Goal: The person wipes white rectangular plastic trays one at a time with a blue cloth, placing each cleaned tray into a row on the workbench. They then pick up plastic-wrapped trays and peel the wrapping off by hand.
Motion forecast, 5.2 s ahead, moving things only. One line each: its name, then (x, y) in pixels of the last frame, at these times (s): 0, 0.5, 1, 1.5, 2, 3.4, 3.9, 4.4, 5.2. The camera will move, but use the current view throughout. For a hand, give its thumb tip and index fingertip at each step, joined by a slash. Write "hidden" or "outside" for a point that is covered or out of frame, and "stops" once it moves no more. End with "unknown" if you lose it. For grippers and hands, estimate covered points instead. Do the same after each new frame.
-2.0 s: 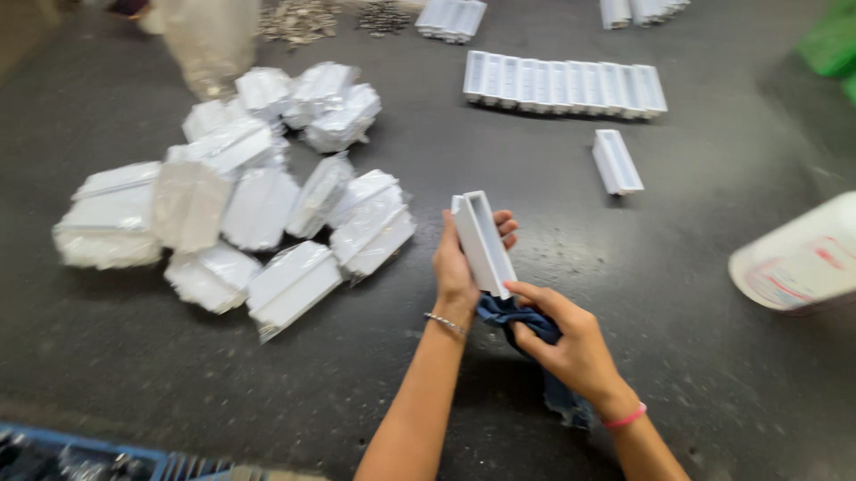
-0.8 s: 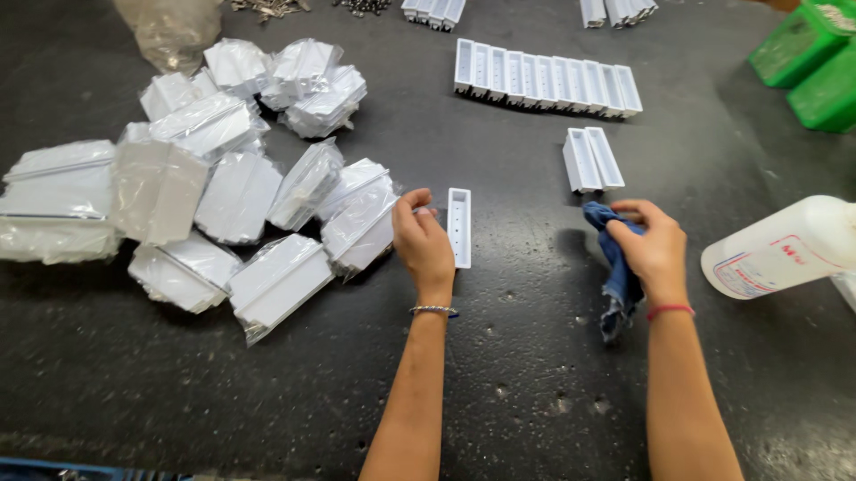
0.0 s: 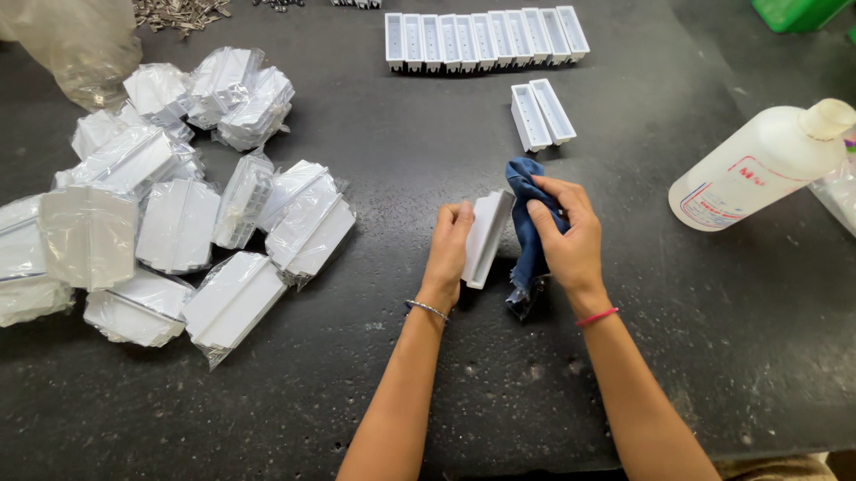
white rectangular plastic tray: (486, 239) (486, 254) (483, 253) (484, 225) (466, 222) (507, 264) (523, 262) (493, 248) (472, 242)
blue denim cloth: (530, 234) (514, 227) (501, 228) (481, 263) (473, 287) (530, 240) (550, 242) (554, 248) (504, 268)
left hand: (470, 207)/(474, 214) (485, 207)/(497, 202) (484, 206)/(496, 200) (469, 198)/(488, 188) (446, 199)/(462, 184) (501, 219)/(511, 206) (516, 228)/(526, 212) (476, 212)/(496, 211) (463, 212)/(486, 184)
right hand: (532, 204)/(537, 178) (509, 215)/(501, 193) (506, 212)/(493, 195) (495, 271)/(483, 251) (480, 292)/(467, 274) (528, 231)/(534, 214) (556, 217)/(564, 205) (563, 215)/(569, 204) (496, 254)/(489, 232)

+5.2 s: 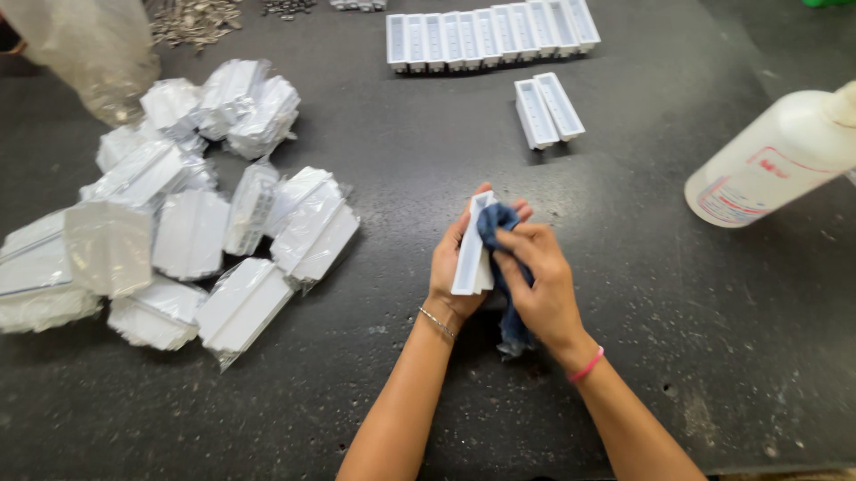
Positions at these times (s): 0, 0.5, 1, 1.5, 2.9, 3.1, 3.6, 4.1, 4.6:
white rectangular plastic tray: (475, 244) (438, 223) (476, 237) (510, 246) (511, 129) (518, 117) stops
blue denim cloth: (508, 270) (544, 268) (552, 255) (534, 239) (554, 210) (557, 206) (606, 222) (611, 224) (598, 226)
left hand: (468, 214)/(490, 185) (414, 200)/(438, 180) (457, 202)/(481, 189) (515, 218)/(514, 192) (430, 186)/(431, 178) (425, 185)/(431, 176) (434, 184)/(441, 173) (483, 200)/(471, 172) (515, 142)/(505, 139)
right hand: (500, 256)/(492, 234) (543, 232)/(538, 213) (560, 219)/(560, 199) (535, 230)/(537, 205) (533, 159)/(540, 149) (539, 148)/(546, 138) (604, 172)/(611, 163) (636, 175)/(639, 170) (621, 171)/(624, 168)

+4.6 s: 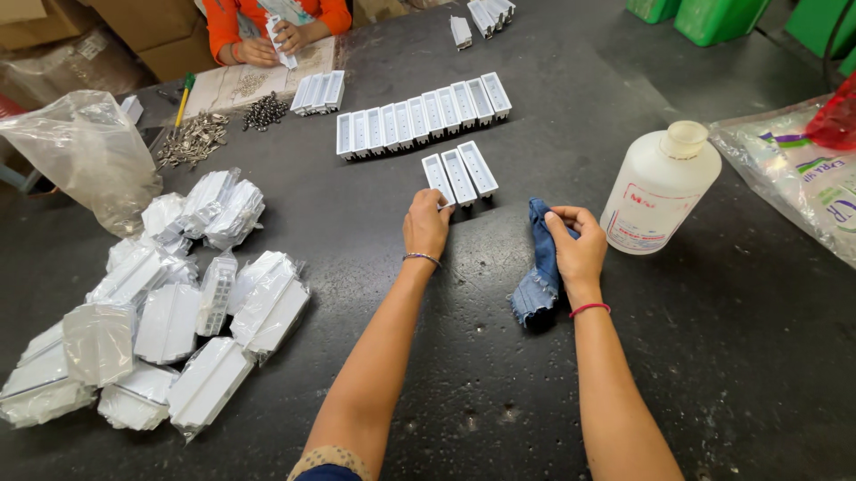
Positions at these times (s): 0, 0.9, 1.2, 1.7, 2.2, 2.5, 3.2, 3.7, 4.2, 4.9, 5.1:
white rectangular plastic tray: (459, 176) (461, 169) (458, 168) (463, 167) (497, 138) stops
white rectangular plastic tray: (477, 168) (479, 167) (479, 166) (482, 165) (514, 136) stops
white rectangular plastic tray: (439, 182) (442, 174) (441, 173) (445, 170) (480, 142) stops
left hand: (453, 203)/(444, 202) (472, 194)/(479, 171) (483, 197)/(484, 167) (488, 192)/(489, 175) (524, 157)/(521, 137) (529, 152)/(514, 119) (491, 157)/(486, 114) (491, 154)/(491, 111) (473, 174)/(500, 121) (505, 168)/(517, 134) (520, 160)/(532, 130)

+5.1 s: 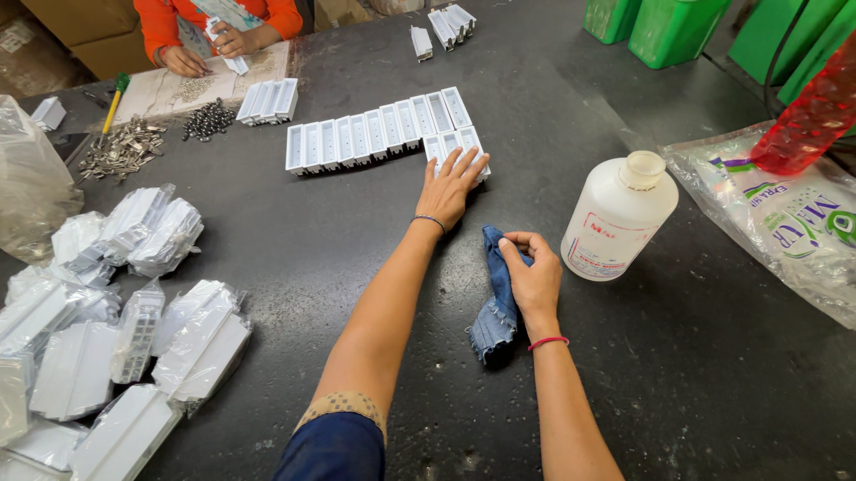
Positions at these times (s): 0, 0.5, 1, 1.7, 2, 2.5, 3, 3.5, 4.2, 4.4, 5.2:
blue denim cloth: (496, 300) (497, 301) (497, 299) (515, 275) (517, 273) (567, 254) (586, 307) stops
plastic-wrapped pack of white trays: (202, 357) (202, 357) (202, 357) (202, 357) (221, 330) (298, 332) (384, 324) (353, 338) (362, 340) (359, 341) (372, 351)
left hand: (479, 179)/(490, 149) (472, 175)/(493, 148) (446, 156)/(422, 139) (330, 255)/(322, 236) (234, 331)/(180, 326) (313, 340)/(282, 318) (394, 335)/(381, 306) (387, 339)/(376, 311) (377, 337)/(378, 316) (374, 328)/(376, 315) (393, 335)/(388, 315)

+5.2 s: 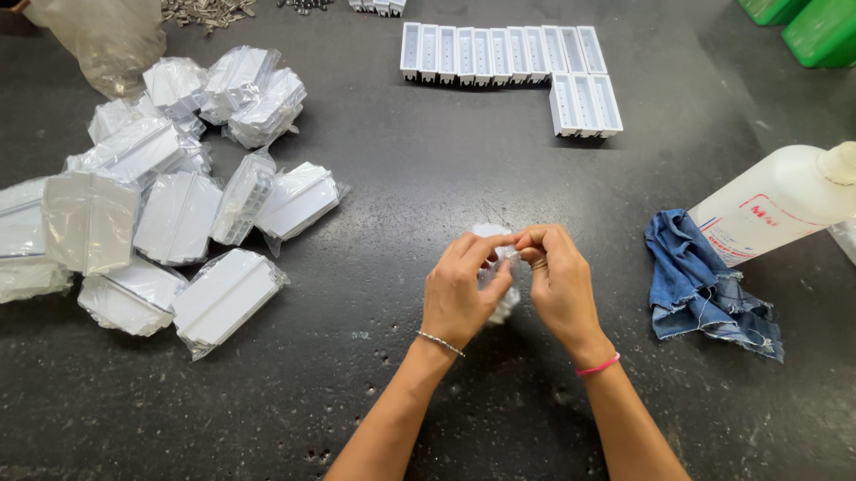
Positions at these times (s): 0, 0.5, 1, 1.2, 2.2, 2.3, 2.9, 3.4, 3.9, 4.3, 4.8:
plastic-wrapped pack of white trays: (496, 274) (502, 291) (500, 288) (501, 290) (500, 299) (500, 299) (492, 295) (495, 284) (489, 278) stops
left hand: (508, 264)/(509, 244) (511, 274)/(507, 253) (509, 273)/(502, 255) (507, 276)/(505, 261) (502, 277)/(497, 261) (504, 279)/(495, 261) (500, 278)/(498, 265) (498, 267)/(493, 255) (488, 263)/(486, 250) (485, 261)/(489, 241) (483, 266)/(482, 251)
right hand: (530, 247)/(523, 243) (538, 243)/(530, 242) (524, 265)/(516, 242) (519, 267)/(510, 245) (509, 262)/(507, 250) (509, 263)/(508, 251) (511, 273)/(509, 260) (513, 264)/(514, 258) (517, 258)/(511, 245) (507, 257)/(511, 242) (498, 264)/(499, 252)

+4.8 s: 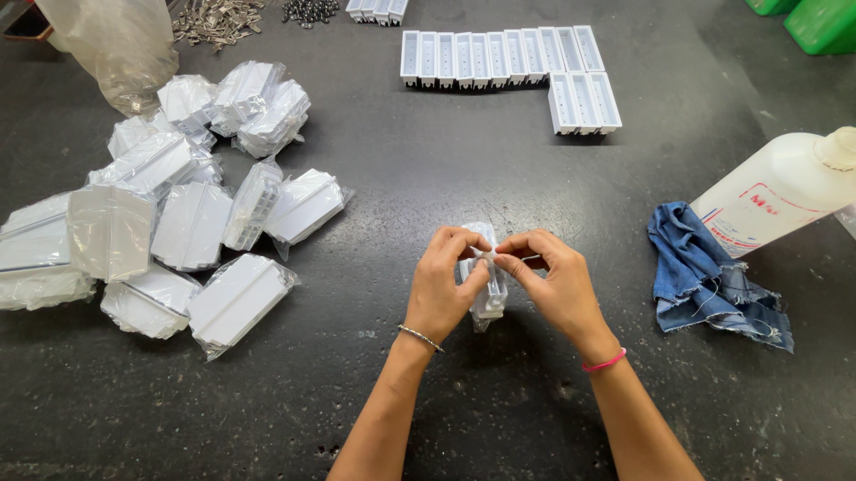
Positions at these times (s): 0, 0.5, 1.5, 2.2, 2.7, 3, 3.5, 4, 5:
plastic-wrapped pack of white trays: (484, 275) (485, 276) (499, 271) (499, 289) (491, 277) (494, 278) (489, 275) (479, 255) (503, 236)
left hand: (484, 263)/(483, 248) (478, 251)/(486, 242) (499, 261)/(500, 242) (480, 254)/(477, 260) (474, 249)/(469, 248) (485, 260)/(483, 247) (464, 250)/(459, 245) (453, 246)/(458, 252) (496, 230)/(496, 220)
right hand: (499, 261)/(500, 249) (498, 261)/(499, 247) (528, 253)/(515, 242) (484, 282)/(495, 249) (490, 266)/(490, 250) (491, 260)/(491, 242) (477, 259)/(479, 244) (474, 281)/(485, 242) (493, 253)/(515, 231)

